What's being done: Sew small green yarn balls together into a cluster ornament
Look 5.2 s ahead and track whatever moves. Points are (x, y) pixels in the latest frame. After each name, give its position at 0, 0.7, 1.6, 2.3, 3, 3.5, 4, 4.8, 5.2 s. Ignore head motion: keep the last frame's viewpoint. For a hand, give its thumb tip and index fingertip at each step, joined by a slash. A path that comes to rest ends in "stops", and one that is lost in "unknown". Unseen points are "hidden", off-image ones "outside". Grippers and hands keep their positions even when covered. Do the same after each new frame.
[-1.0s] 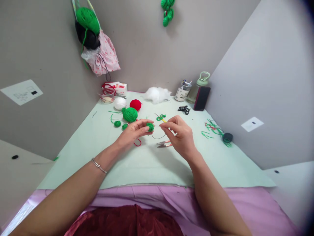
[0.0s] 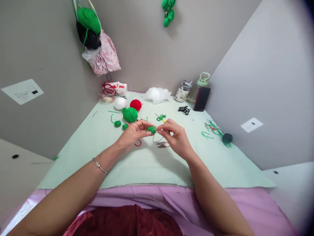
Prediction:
left hand: (154, 133)/(154, 127) (142, 117)/(146, 118) (152, 133)/(153, 123) (154, 137)/(155, 126) (153, 134)/(154, 123) (155, 136)/(156, 125) stops
right hand: (159, 131)/(156, 132) (158, 132)/(155, 133) (160, 131)/(155, 129) (158, 131)/(156, 131) (160, 129)/(156, 128) (164, 130)/(156, 130) (160, 132)/(160, 133) (156, 131)/(153, 134) (170, 122)/(171, 127)

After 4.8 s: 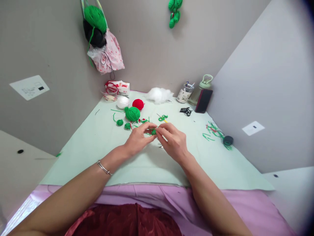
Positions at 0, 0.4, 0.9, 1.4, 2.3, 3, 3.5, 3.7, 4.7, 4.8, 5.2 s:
small green crocheted ball: (153, 132) (153, 133) (154, 129) (156, 135) (151, 124) (153, 125) (154, 128) (155, 131) (158, 139) (159, 141) (156, 131)
sewing needle: hidden hidden hidden (161, 135) (155, 130) (156, 131) hidden hidden (167, 132) (170, 130) (169, 125)
left hand: (157, 136)/(158, 128) (157, 136)/(158, 127) (157, 136)/(159, 125) (155, 139)/(160, 131) (154, 127)/(152, 121) (155, 129)/(151, 125) (156, 133)/(154, 127) (155, 135)/(156, 130) (157, 145)/(161, 140) (158, 147)/(161, 142) (157, 136)/(160, 129)
right hand: (159, 131)/(156, 134) (175, 123)/(175, 128) (174, 125)/(173, 123) (167, 135)/(166, 135) (158, 132)/(156, 134) (157, 131)/(156, 133) (157, 130)/(158, 131) (158, 130)/(157, 131) (171, 121)/(167, 123) (174, 119)/(171, 122) (172, 121)/(168, 120)

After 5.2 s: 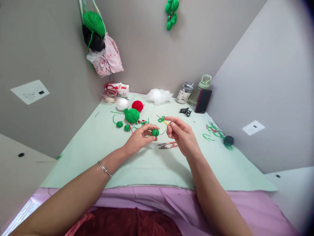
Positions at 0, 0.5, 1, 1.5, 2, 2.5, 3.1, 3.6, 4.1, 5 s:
small green crocheted ball: (155, 132) (151, 126) (151, 126) (151, 126) (152, 127) (153, 128) (153, 132) (157, 136) (151, 128) (151, 129)
sewing needle: (167, 126) (158, 130) (156, 131) (156, 131) (156, 131) hidden hidden (170, 129) (159, 130) (157, 132)
left hand: (156, 138)/(159, 130) (153, 127)/(152, 123) (153, 129)/(151, 124) (153, 130)/(151, 124) (153, 130)/(150, 125) (154, 130)/(150, 127) (157, 136)/(155, 132) (158, 141)/(157, 134) (153, 129)/(153, 125) (152, 131)/(154, 126)
right hand: (171, 122)/(166, 121) (161, 131)/(158, 133) (159, 133)/(157, 136) (160, 133)/(158, 136) (158, 133)/(156, 134) (156, 133)/(158, 134) (157, 133)/(156, 135) (173, 120)/(173, 125) (163, 130)/(159, 131) (162, 131)/(159, 134)

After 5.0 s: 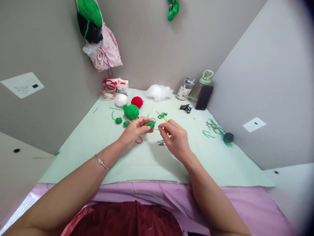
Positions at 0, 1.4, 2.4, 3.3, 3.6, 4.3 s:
left hand: (152, 127)/(153, 122) (154, 127)/(151, 122) (157, 131)/(156, 123) (159, 131)/(158, 124) (156, 129)/(156, 123) (159, 132)/(158, 126)
right hand: (161, 127)/(158, 131) (159, 128)/(157, 128) (160, 130)/(159, 131) (156, 132)/(155, 122) (156, 133)/(157, 134) (157, 134)/(157, 130)

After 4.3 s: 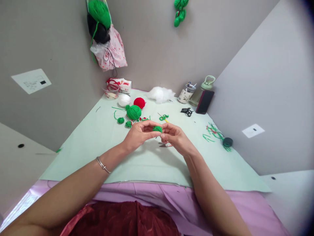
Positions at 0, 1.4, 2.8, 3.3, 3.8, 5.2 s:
small green crocheted ball: (158, 130) (153, 132) (162, 139) (155, 125) (154, 128) (158, 135)
red-handled thread snips: (167, 144) (167, 144) (167, 144) (170, 142) (174, 132) (172, 134)
left hand: (163, 134)/(162, 128) (156, 135)/(156, 132) (164, 136)/(167, 137) (154, 125)/(158, 121) (155, 127)/(157, 123) (160, 139)/(164, 129)
right hand: (160, 135)/(160, 132) (155, 131)/(155, 133) (164, 124)/(165, 126) (171, 145)/(169, 141) (175, 129)/(172, 133) (163, 134)/(162, 140)

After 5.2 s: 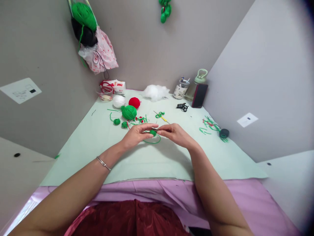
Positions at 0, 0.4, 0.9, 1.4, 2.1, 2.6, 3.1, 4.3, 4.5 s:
small green crocheted ball: (153, 132) (151, 131) (155, 138) (154, 134) (147, 125) (144, 124) (146, 131) (158, 144) (143, 144)
left hand: (155, 136)/(159, 126) (153, 134)/(156, 121) (157, 142)/(163, 128) (155, 140)/(156, 124) (148, 120)/(149, 123) (147, 120)/(146, 121) (151, 126)/(149, 130) (153, 129)/(150, 129) (151, 130)/(151, 129)
right hand: (158, 132)/(158, 137) (165, 130)/(167, 134) (158, 123)/(156, 126) (157, 128)/(156, 127) (163, 119)/(166, 122) (163, 121)/(164, 125) (165, 118)/(167, 123) (158, 129)/(159, 132) (157, 129)/(159, 132)

